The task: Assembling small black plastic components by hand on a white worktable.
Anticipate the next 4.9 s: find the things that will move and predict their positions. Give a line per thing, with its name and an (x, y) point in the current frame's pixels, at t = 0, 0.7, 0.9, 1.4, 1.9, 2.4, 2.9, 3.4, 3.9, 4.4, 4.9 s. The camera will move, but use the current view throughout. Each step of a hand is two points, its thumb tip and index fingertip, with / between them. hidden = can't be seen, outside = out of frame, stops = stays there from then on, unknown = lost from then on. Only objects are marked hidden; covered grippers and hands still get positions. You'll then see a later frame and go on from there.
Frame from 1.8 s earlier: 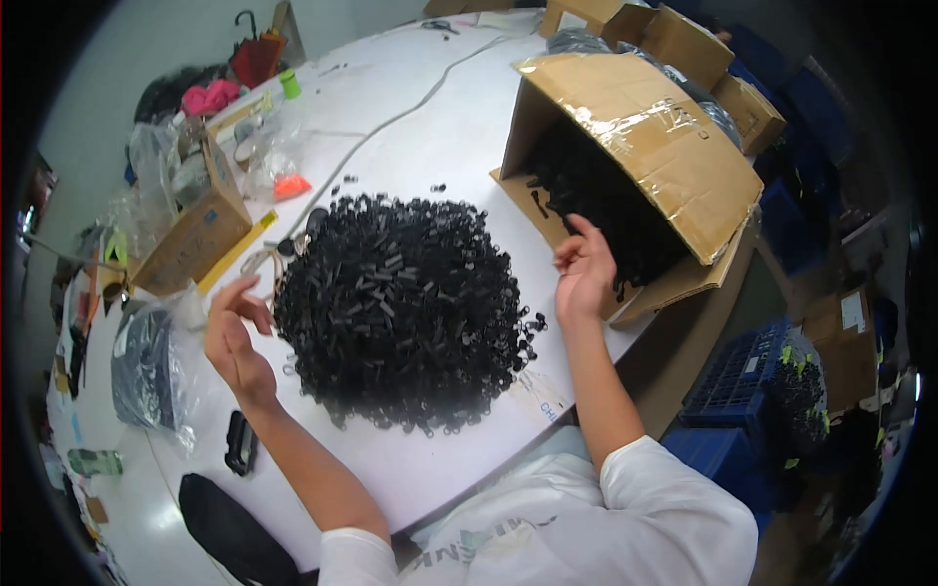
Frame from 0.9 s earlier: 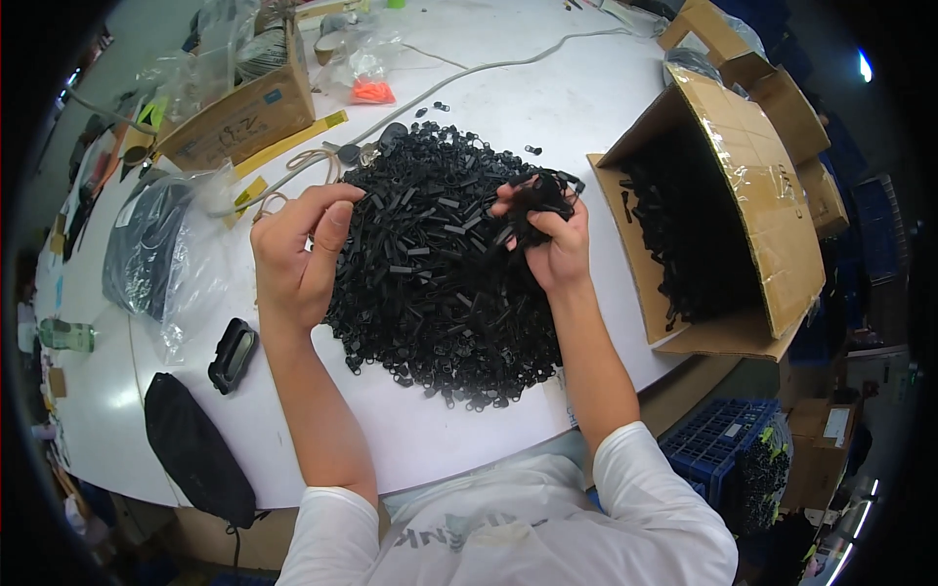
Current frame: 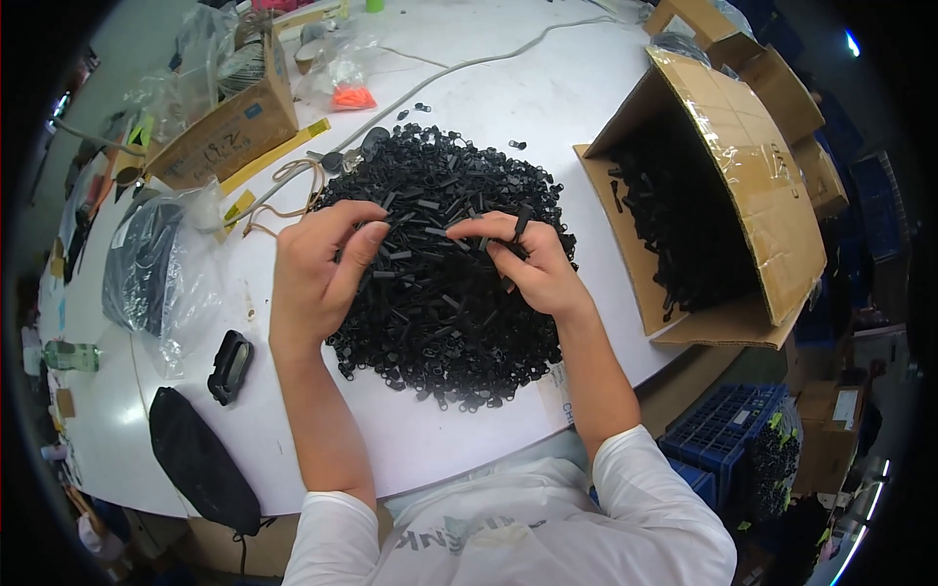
bunch of black cord zipper pulls: (516, 237) (492, 272) (490, 262) (503, 262) (513, 247) (492, 265) (445, 310) (447, 293) (438, 305) (467, 294) (474, 288)
left hand: (381, 224)/(375, 217) (477, 280)/(461, 262) (431, 248)/(435, 236) (479, 255)/(464, 253) (374, 250)/(355, 252) (399, 389)/(388, 377) (387, 328)/(379, 324) (398, 266)/(386, 271) (419, 271)/(405, 279) (452, 261)/(451, 297) (439, 258)/(427, 269)
right hand: (489, 241)/(458, 228) (483, 279)/(469, 267) (471, 264)/(457, 255) (496, 237)/(478, 240) (519, 203)/(502, 209) (490, 220)/(458, 240) (421, 302)/(423, 291) (430, 282)/(427, 267) (435, 293)/(443, 294) (449, 277)/(452, 268) (454, 285)/(459, 276)

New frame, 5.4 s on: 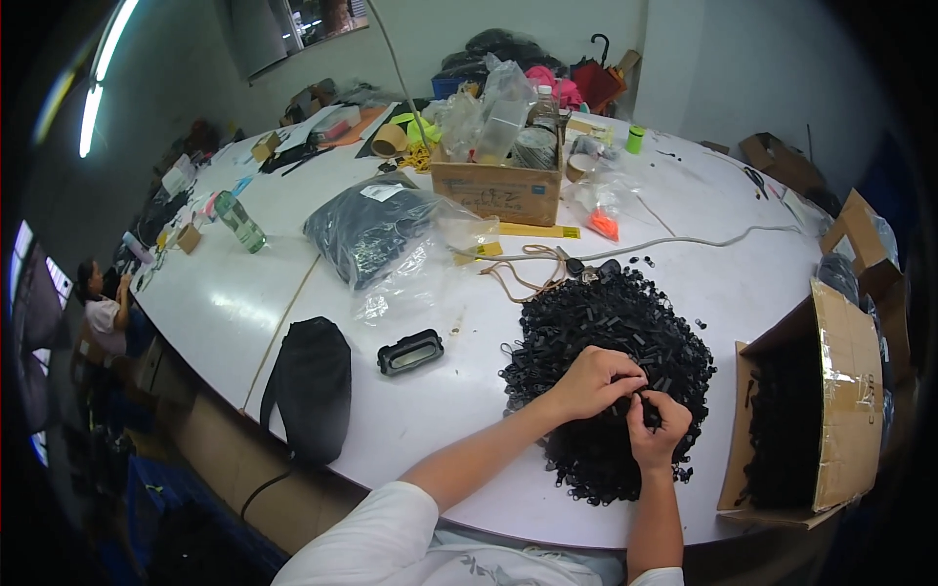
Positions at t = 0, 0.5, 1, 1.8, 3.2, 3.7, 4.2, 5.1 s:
bunch of black cord zipper pulls: (649, 413) (641, 403) (632, 405) (638, 407) (640, 404) (606, 420) (736, 414) (675, 392)
left hand: (637, 383)/(641, 380) (620, 387)/(629, 379) (621, 397)/(635, 385) (635, 372)/(627, 381) (627, 385)/(623, 385) (589, 369)/(576, 368) (600, 453)/(603, 423) (590, 437)/(590, 427)
right hand: (633, 398)/(641, 395) (629, 391)/(636, 389) (626, 400)/(635, 402) (627, 396)/(639, 402) (630, 389)/(636, 394) (600, 404)/(613, 411) (773, 394)/(761, 382) (665, 388)/(664, 370)

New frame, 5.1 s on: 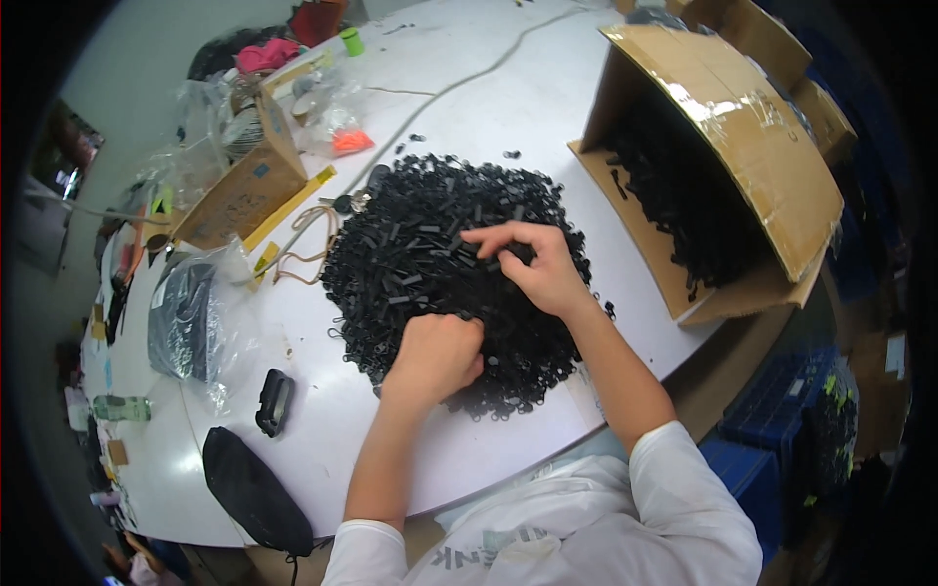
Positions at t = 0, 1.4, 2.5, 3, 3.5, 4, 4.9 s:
bunch of black cord zipper pulls: (516, 253) (527, 251) (528, 253) (522, 261) (512, 285) (509, 284) (504, 286)
handful of black zipper sliders: hidden hidden hidden (464, 324) (449, 284) (413, 283) (398, 287)
left hand: (471, 354)/(463, 345) (480, 372)/(475, 345) (500, 383)/(491, 362) (488, 319)/(467, 324) (471, 285)/(465, 304) (442, 281)/(431, 300) (388, 233)/(401, 258)
right hand: (501, 257)/(483, 241) (507, 236)/(500, 216) (517, 221)/(508, 238) (500, 243)/(499, 264) (503, 255)/(504, 274) (479, 273)/(477, 264) (482, 270)/(486, 272)

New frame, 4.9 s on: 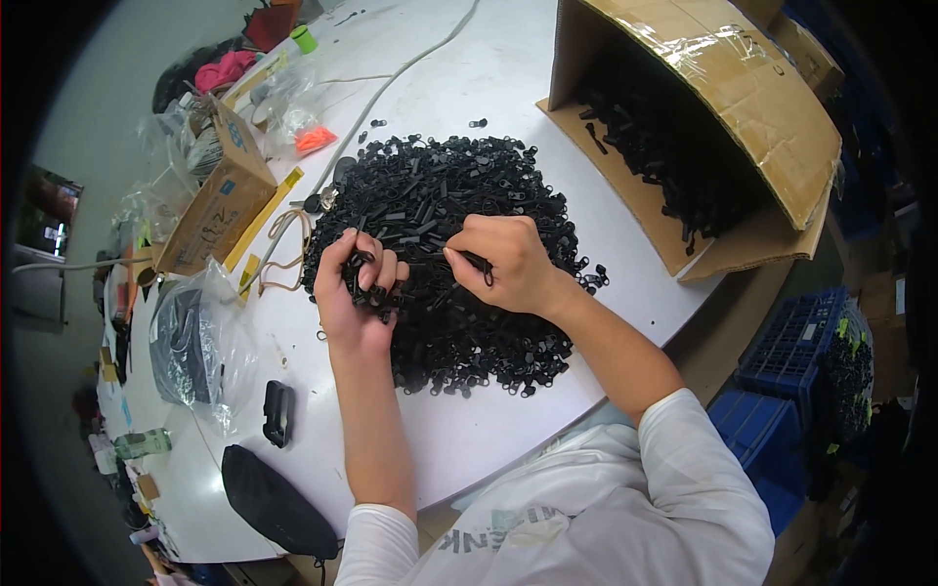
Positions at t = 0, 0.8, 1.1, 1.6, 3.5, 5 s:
left hand: (348, 230)/(364, 253) (309, 254)/(318, 265) (311, 250)/(319, 259) (363, 239)/(383, 269) (400, 248)/(410, 253) (378, 263)/(393, 266)

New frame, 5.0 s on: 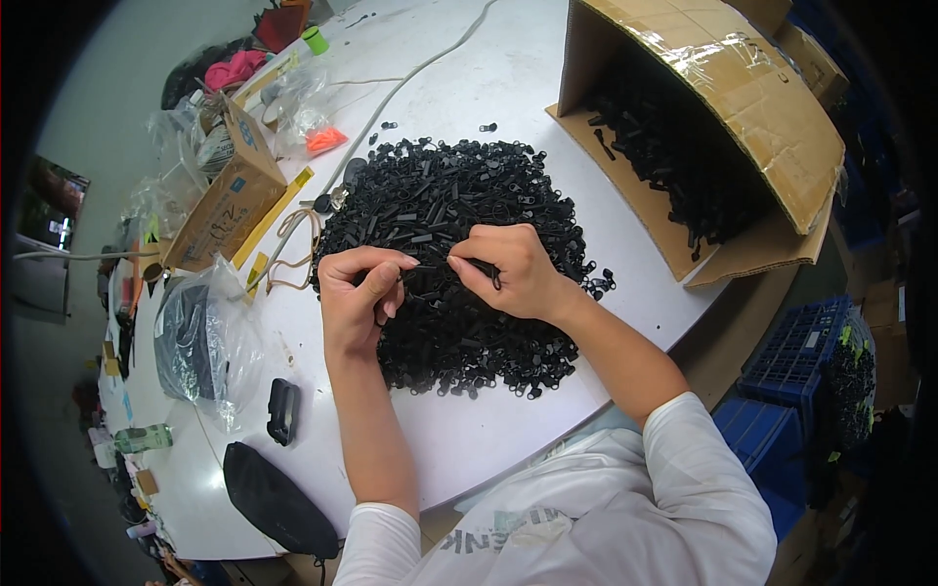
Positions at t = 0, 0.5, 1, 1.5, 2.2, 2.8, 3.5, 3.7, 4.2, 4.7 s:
bunch of black cord zipper pulls: (485, 270) (486, 269) (488, 276) (499, 282) (476, 285) (471, 285) (485, 270) (476, 269) (477, 267) (479, 275)
handful of black zipper sliders: (375, 281) (386, 283) (379, 273) (398, 275) (396, 287) (397, 275) (417, 278) (418, 282) (429, 283) (404, 274)
left hand: (392, 261)/(405, 265) (399, 242)/(417, 252) (420, 256)/(418, 260) (444, 271)/(436, 272) (436, 267)/(431, 268) (435, 259)/(433, 268) (445, 252)/(447, 238) (438, 261)/(442, 245) (452, 262)/(458, 242) (432, 256)/(427, 257)
right hand: (457, 260)/(457, 256) (458, 260)/(458, 257) (452, 265)/(443, 257) (453, 288)/(450, 281) (437, 301)/(441, 305) (449, 287)/(467, 276) (454, 272)/(464, 265) (454, 267)/(462, 258) (465, 266)/(474, 257) (455, 272)/(469, 264)

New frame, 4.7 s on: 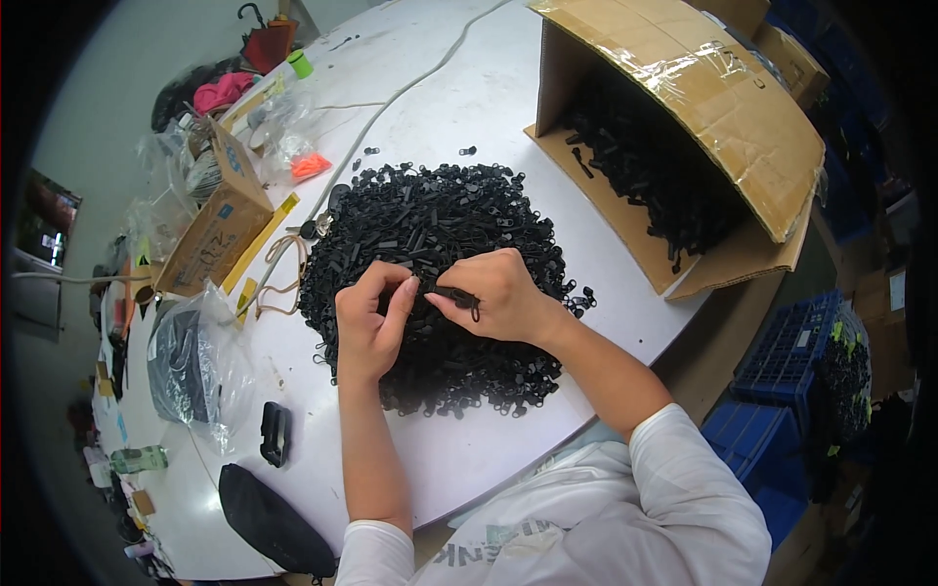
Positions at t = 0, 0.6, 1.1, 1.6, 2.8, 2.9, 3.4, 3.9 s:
bunch of black cord zipper pulls: (459, 299) (466, 302) (466, 319) (464, 307) (489, 280) (490, 278) (489, 274) (496, 272)
left hand: (412, 282)/(407, 283) (438, 294)/(427, 286) (444, 301)/(432, 290) (413, 285)/(407, 290) (396, 271)/(388, 283) (402, 271)/(387, 285) (385, 280)/(385, 268) (416, 281)/(416, 281)
right hand: (435, 297)/(449, 289) (438, 310)/(447, 298) (442, 302)/(447, 295) (428, 303)/(440, 293) (473, 245)/(474, 267) (461, 251)/(471, 268) (471, 234)/(462, 266) (463, 245)/(482, 263)

